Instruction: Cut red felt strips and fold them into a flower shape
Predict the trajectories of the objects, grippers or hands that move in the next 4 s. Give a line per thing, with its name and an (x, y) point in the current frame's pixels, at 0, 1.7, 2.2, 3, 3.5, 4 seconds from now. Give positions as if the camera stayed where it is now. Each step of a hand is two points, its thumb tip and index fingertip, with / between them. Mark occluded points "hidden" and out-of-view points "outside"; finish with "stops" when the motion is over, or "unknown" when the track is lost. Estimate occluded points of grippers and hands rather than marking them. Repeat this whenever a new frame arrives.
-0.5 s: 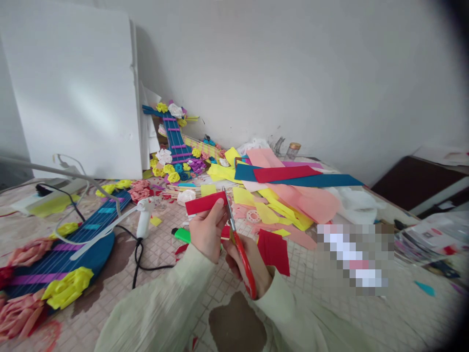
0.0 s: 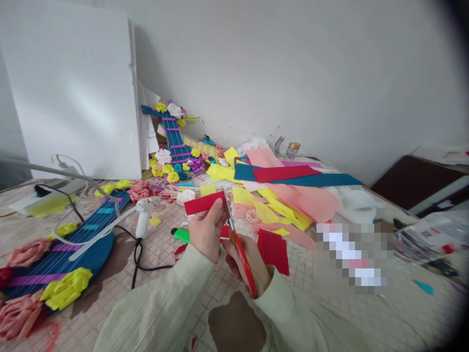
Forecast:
small red felt piece: (204, 202) (185, 175) (184, 175) (210, 209) (199, 222) (191, 228)
scissors with red and yellow handles: (234, 238) (259, 218) (260, 216) (260, 208) (240, 212) (234, 214)
left hand: (222, 202)/(221, 202) (198, 177)/(199, 177) (187, 174)/(185, 175) (220, 218)/(211, 223) (212, 234)/(207, 243) (204, 240)/(201, 247)
right hand: (223, 240)/(230, 254) (243, 229)/(236, 226) (252, 214)/(245, 230) (258, 214)/(260, 215) (238, 210)/(244, 208) (228, 209)/(229, 206)

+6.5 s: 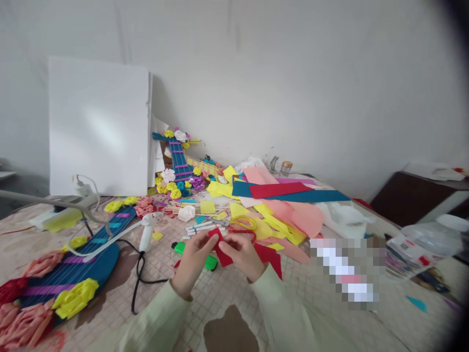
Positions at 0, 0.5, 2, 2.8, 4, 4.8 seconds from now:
small red felt piece: (221, 247) (220, 259) (219, 255) (220, 259) (217, 263) (216, 264)
left hand: (220, 237)/(221, 239) (217, 250)/(220, 251) (215, 251)/(212, 244) (217, 250)/(219, 252) (220, 255)/(222, 254) (219, 254)/(221, 253)
right hand: (221, 244)/(222, 249) (221, 256)/(223, 260) (223, 252)/(223, 255) (219, 258)/(224, 259) (226, 248)/(229, 249) (226, 256)/(221, 256)

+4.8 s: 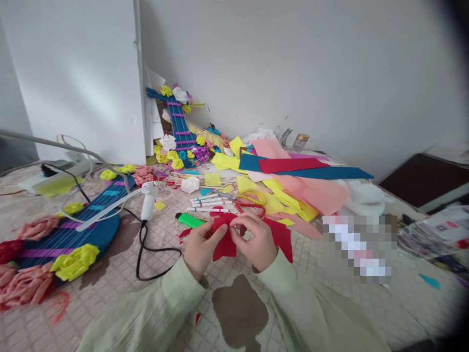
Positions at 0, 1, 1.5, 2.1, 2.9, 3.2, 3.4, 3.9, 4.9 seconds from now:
left hand: (228, 227)/(229, 225) (229, 228)/(229, 231) (227, 227)/(229, 223) (226, 225)/(225, 223) (235, 237)/(238, 229) (232, 231)/(234, 229) (231, 230)/(232, 231) (232, 231)/(231, 234) (236, 237)/(235, 236)
right hand: (236, 229)/(231, 229) (250, 209)/(249, 200) (255, 217)/(242, 199) (252, 217)/(243, 200) (241, 218)/(239, 219) (262, 210)/(262, 219) (328, 281)/(342, 308) unknown

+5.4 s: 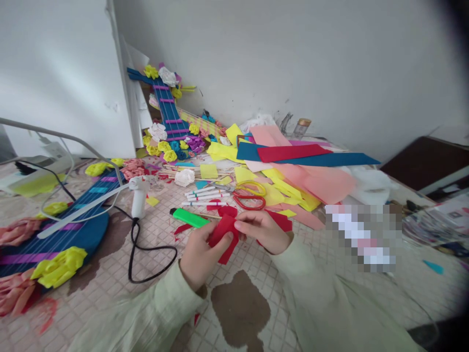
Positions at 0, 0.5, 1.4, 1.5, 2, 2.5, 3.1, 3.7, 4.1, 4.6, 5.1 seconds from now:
left hand: (232, 234)/(232, 234) (234, 233)/(233, 234) (233, 235)/(232, 237) (233, 235)/(232, 237) (232, 233)/(228, 239) (230, 231)/(227, 238) (229, 229)/(224, 238) (226, 226)/(224, 231) (231, 231)/(227, 238) (231, 233)/(228, 238) (228, 229)/(226, 235)

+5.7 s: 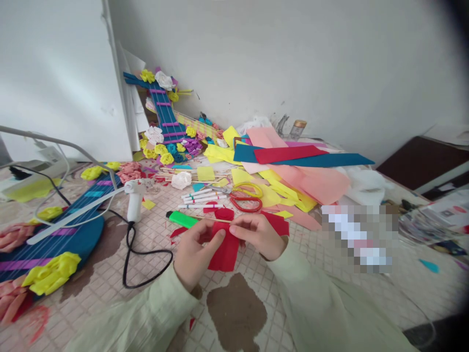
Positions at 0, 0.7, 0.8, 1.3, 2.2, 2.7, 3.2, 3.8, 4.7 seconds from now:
small red felt piece: (224, 247) (227, 249) (226, 250) (227, 250) (230, 251) (227, 251) (227, 255) stops
right hand: (230, 229)/(230, 233) (229, 230)/(228, 233) (229, 230)/(229, 233) (230, 229)/(231, 232) (228, 234)/(229, 239) (228, 234)/(227, 237) (228, 239)/(230, 242) (226, 244)/(229, 246) (227, 239)/(233, 242)

